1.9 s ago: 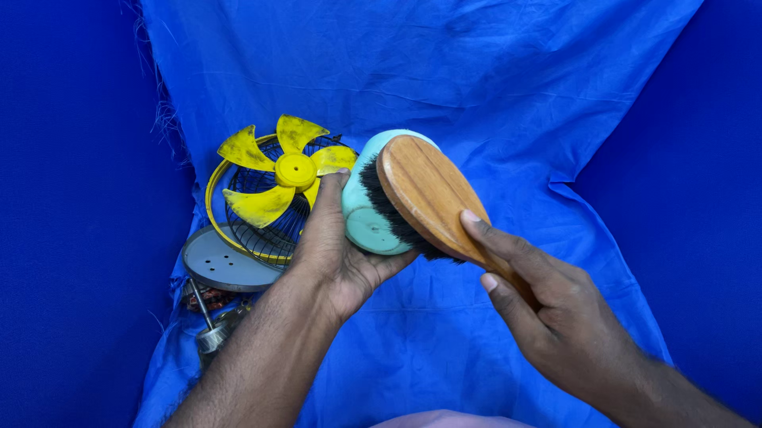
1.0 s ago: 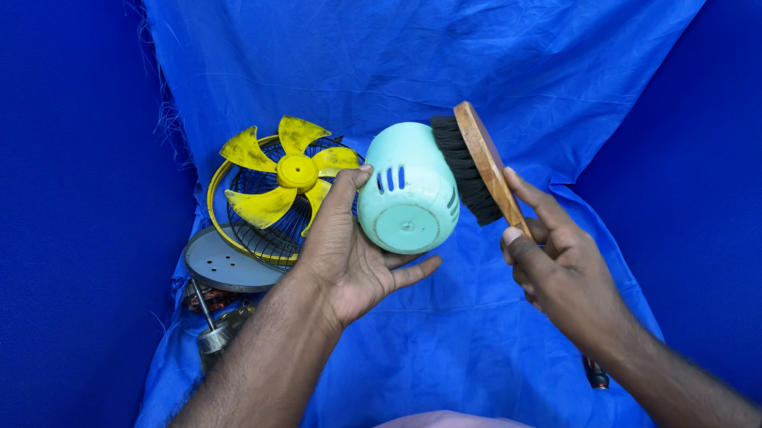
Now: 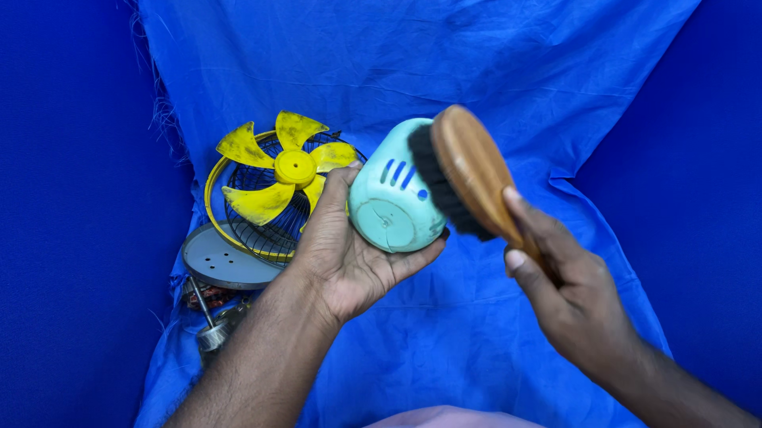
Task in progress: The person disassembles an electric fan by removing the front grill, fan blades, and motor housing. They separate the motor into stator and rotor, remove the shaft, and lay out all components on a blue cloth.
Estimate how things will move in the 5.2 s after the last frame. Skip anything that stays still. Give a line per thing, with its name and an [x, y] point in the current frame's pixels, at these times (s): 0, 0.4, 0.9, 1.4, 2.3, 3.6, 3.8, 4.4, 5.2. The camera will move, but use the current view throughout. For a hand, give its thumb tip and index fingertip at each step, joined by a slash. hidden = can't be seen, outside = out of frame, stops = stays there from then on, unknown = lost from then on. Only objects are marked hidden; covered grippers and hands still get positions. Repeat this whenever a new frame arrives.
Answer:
mint green plastic motor cover: [398, 187] [382, 163] [381, 175] [391, 160] [412, 203] [400, 202] [409, 200] [410, 201] [393, 206]
wooden brush with black bristles: [479, 184] [442, 213] [451, 226] [492, 228] [482, 228] [430, 256] [440, 247] [441, 246] [443, 263]
left hand: [356, 159]/[414, 171] [335, 170]/[396, 155] [341, 155]/[385, 154] [339, 173]/[381, 162] [359, 165]/[374, 157] [355, 150]/[382, 162] [361, 172]/[368, 177] [357, 187]/[360, 187] [348, 159]/[371, 164]
right hand: [512, 260]/[514, 195] [484, 293]/[482, 232] [490, 294]/[491, 222] [502, 259]/[493, 218] [507, 257]/[489, 211] [451, 280]/[431, 251] [457, 271]/[446, 246] [450, 271]/[434, 234] [466, 256]/[432, 251]

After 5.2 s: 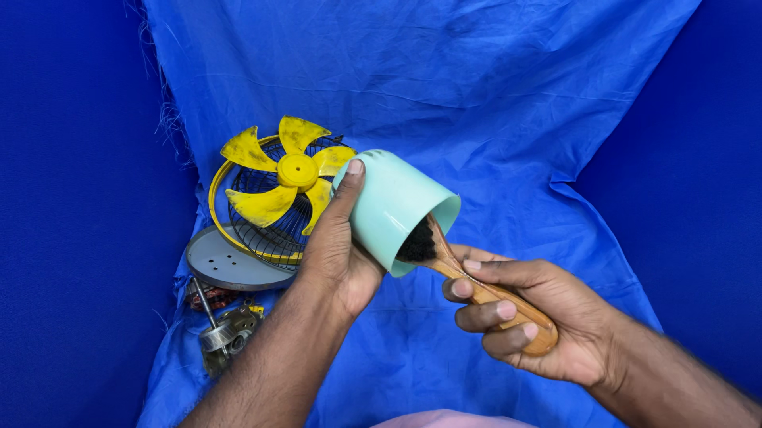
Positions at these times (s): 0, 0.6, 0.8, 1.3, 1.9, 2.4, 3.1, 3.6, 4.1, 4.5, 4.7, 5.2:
mint green plastic motor cover: [398, 209] [402, 205] [393, 204] [388, 195] [342, 158] [379, 218] [379, 266] [421, 269] [440, 227] [448, 221] [474, 196] [471, 199]
wooden brush with black bristles: [450, 266] [455, 259] [435, 260] [443, 268] [461, 250] [506, 275] [546, 237] [517, 210] stops
left hand: [353, 162]/[375, 167] [365, 171]/[389, 173] [363, 171]/[377, 178] [350, 164]/[374, 173] [366, 145]/[306, 141] [392, 199]/[375, 197] [343, 219]/[367, 247] [379, 219]/[414, 251] [387, 253]/[382, 278] [329, 281]/[341, 295] [308, 284]/[323, 295] [312, 281]/[318, 281]
right hand: [472, 259]/[437, 254] [482, 257]/[448, 254] [459, 289]/[444, 268] [470, 279]/[445, 267] [496, 288]/[488, 251] [524, 287]/[503, 301] [559, 252]/[551, 257] [488, 209]/[451, 232] [483, 222]/[488, 216] [465, 233]/[461, 233] [489, 210]/[485, 212] [452, 246]/[470, 230]

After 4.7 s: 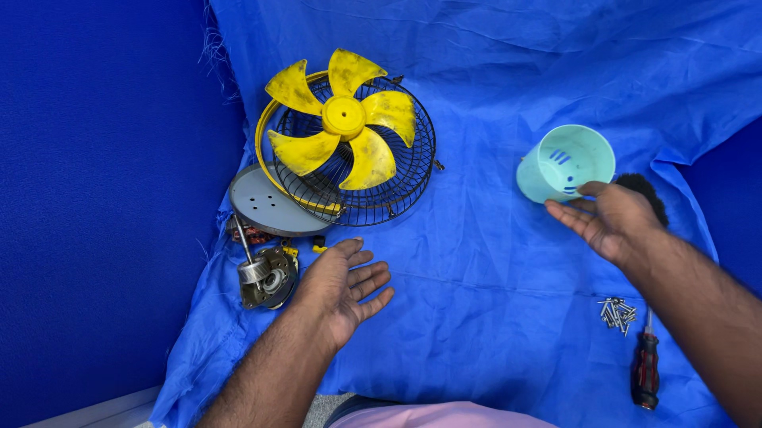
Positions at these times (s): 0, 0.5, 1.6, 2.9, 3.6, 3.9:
steel rotor with shaft: [252, 269] [252, 269] [252, 269] [239, 287] [245, 298] [275, 288]
metal motor end cap with round holes: [274, 279] [274, 279] [274, 279] [234, 313] [257, 317] [291, 302]
metal motor end cap with oval slots: hidden hidden hidden [149, 388] [179, 386] [219, 366]
left hand: [356, 242]/[371, 254] [361, 241]/[367, 240] [258, 290]/[273, 299] [176, 319]/[197, 327] [233, 339]/[230, 333] [278, 323]/[267, 316]
right hand: [584, 188]/[578, 188] [528, 226]/[554, 209] [402, 286]/[429, 234] [226, 356]/[241, 291] [254, 353]/[254, 302] [293, 340]/[286, 290]

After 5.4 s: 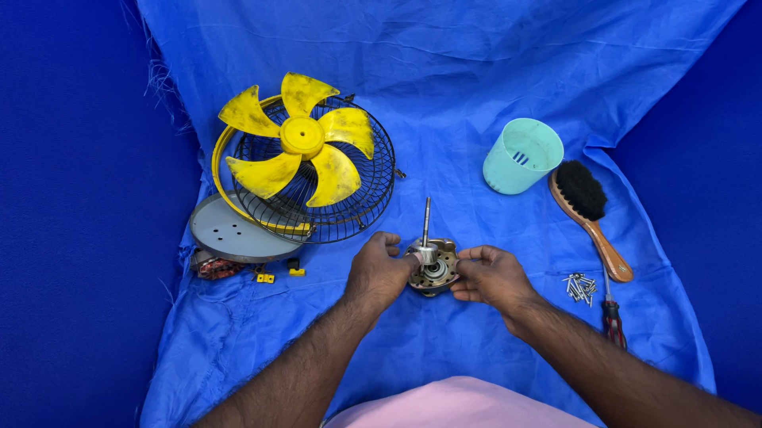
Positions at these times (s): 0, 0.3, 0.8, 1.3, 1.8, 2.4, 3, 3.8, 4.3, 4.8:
steel rotor with shaft: [424, 250] [451, 239] [458, 231] [386, 263] [385, 268] [383, 279] [383, 279] [383, 279] [383, 279] hidden
metal motor end cap with round holes: [436, 267] [462, 259] [493, 252] [491, 268] [490, 270] [497, 248] [550, 189] [625, 151] [531, 215] [492, 268]
metal motor end cap with oval slots: [432, 290] [438, 276] [438, 276] [438, 276] [438, 276] [438, 276] [438, 276] [438, 276] [436, 272] [435, 269]
left hand: [418, 259]/[394, 240] [455, 262]/[431, 235] [454, 242]/[438, 247] [387, 288]/[367, 285] [419, 261]/[405, 249] [437, 252]/[418, 253] [566, 230]/[510, 118] [578, 220]/[621, 6] [519, 257]/[507, 147] [409, 283]/[414, 234]
right hand: [459, 264]/[458, 261] [484, 257]/[481, 254] [523, 260]/[516, 256] [517, 278]/[515, 274] [501, 279]/[526, 263] [515, 259]/[516, 259] [584, 204]/[609, 161] [623, 216]/[682, 100] [522, 256]/[548, 176] [489, 293]/[507, 245]

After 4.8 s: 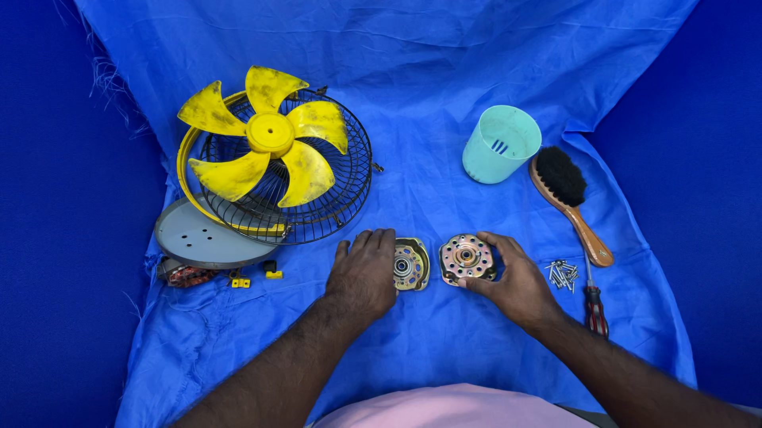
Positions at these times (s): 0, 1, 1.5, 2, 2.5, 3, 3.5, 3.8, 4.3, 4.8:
metal motor end cap with round holes: [467, 259] [477, 282] stops
metal motor end cap with oval slots: [408, 264] [445, 207] [461, 202] [470, 205] [476, 198] [516, 187] [576, 200] [582, 198] [579, 189] [513, 192]
left hand: [384, 279]/[387, 230] [400, 188]/[466, 219] [403, 186]/[484, 208] [405, 203]/[495, 204] [405, 196]/[503, 192] [434, 191]/[549, 197] [466, 209]/[591, 197] [474, 203]/[597, 189] [466, 202]/[586, 202] [460, 179]/[511, 197]
right hand: [464, 285]/[481, 236] [486, 224]/[471, 171] [482, 257]/[489, 159] [462, 270]/[496, 159] [469, 266]/[503, 152] [502, 280]/[555, 126] [551, 317]/[631, 114] [564, 324]/[630, 112] [567, 303]/[628, 112] [512, 253]/[536, 171]

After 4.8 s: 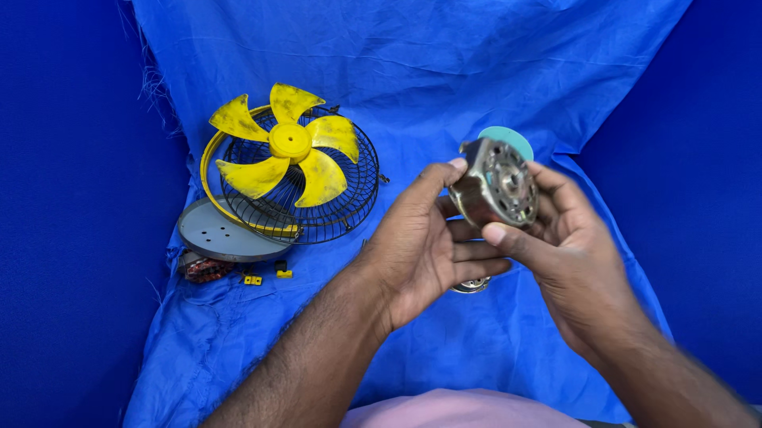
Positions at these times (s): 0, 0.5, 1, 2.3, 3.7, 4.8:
metal motor end cap with round holes: [472, 284] [464, 268] [470, 270] [597, 106] [546, 164] [442, 267]
metal motor end cap with oval slots: [495, 184] [410, 273] [427, 240] [429, 231] stops
left hand: [450, 169]/[494, 189] [398, 267]/[394, 261] [415, 264]/[412, 271] [531, 166]/[534, 44] [520, 178]/[499, 149] [415, 261]/[411, 262]
right hand: [495, 232]/[515, 168] [460, 278]/[484, 232] [464, 293]/[482, 248] [581, 187]/[656, 37] [580, 157]/[552, 142] [469, 239]/[456, 285]

